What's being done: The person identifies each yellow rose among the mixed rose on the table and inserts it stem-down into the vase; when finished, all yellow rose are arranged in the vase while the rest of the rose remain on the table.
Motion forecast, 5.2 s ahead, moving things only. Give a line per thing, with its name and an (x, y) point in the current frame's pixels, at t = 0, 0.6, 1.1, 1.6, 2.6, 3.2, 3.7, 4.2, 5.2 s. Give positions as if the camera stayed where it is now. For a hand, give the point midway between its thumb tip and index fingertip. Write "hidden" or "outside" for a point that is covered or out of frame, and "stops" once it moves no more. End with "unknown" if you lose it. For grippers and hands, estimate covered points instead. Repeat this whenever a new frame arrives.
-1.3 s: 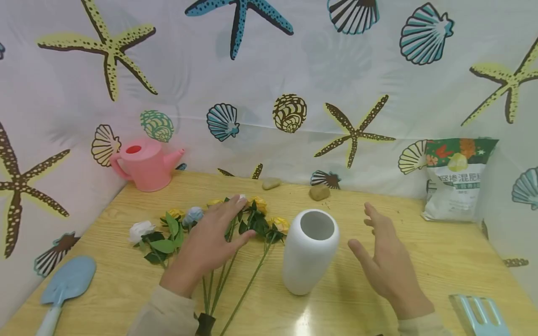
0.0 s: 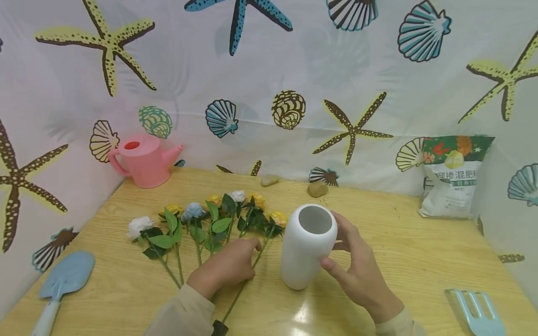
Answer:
yellow rose: (277, 220) (280, 194) (220, 144) (136, 141) (257, 137) (324, 200) (340, 216) stops
left hand: (253, 256) (258, 236) (237, 189) (206, 169) (281, 193) (284, 198) (281, 196) (247, 198) (237, 236)

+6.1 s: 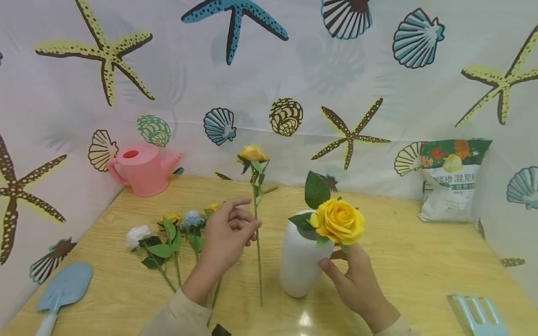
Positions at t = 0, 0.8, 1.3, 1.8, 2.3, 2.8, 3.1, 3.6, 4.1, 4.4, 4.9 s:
yellow rose: (252, 156) (127, 134) (194, 126) (244, 126) (243, 136) (282, 145) (288, 153) (304, 161) (303, 178) (304, 184) (304, 184)
left hand: (251, 208) (211, 177) (255, 184) (276, 191) (271, 192) (286, 203) (287, 202) (288, 199) (285, 200) (274, 197) (227, 193)

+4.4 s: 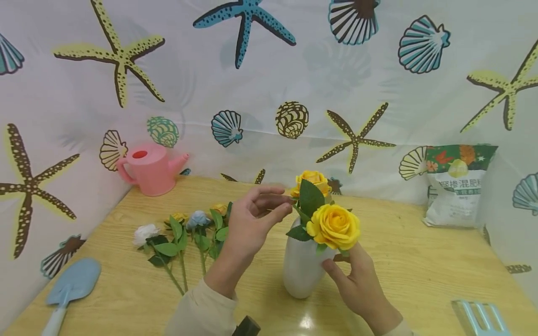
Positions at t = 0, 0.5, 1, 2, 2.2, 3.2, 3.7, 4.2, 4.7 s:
yellow rose: (219, 209) (219, 209) (219, 209) (223, 202) (225, 174) (129, 103) (235, 125) (208, 154) (230, 159)
left hand: (280, 198) (234, 192) (214, 231) (211, 233) (215, 219) (222, 179) (269, 196) (262, 196) (273, 202)

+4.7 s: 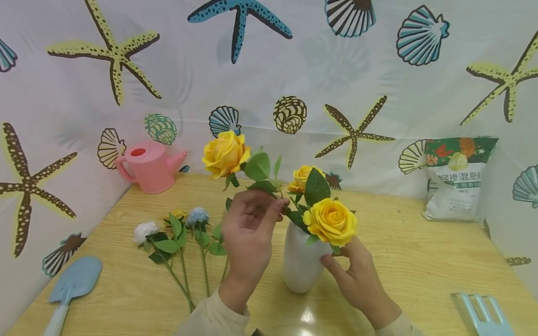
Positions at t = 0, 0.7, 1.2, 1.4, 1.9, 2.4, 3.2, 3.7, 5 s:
yellow rose: (226, 156) (266, 165) (284, 181) (282, 181) (279, 192) stops
yellow rose: (177, 217) (177, 217) (177, 217) (177, 217) (177, 217) (177, 217) (169, 214) (160, 142) (151, 119)
left hand: (270, 199) (269, 196) (274, 201) (273, 202) (231, 218) (180, 247) (178, 249) (183, 203) (245, 188)

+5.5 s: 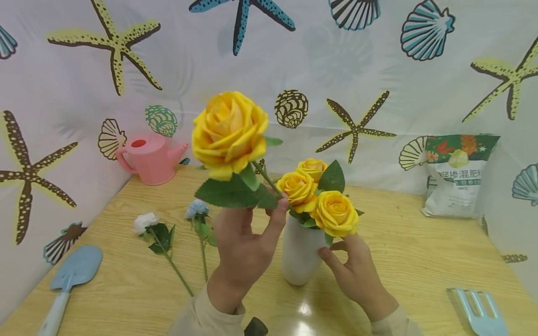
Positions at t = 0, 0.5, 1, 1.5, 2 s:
yellow rose: (230, 135) (242, 176) (283, 177) (268, 199) (305, 207)
left hand: (273, 193) (284, 198) (295, 202) (284, 205) (290, 213)

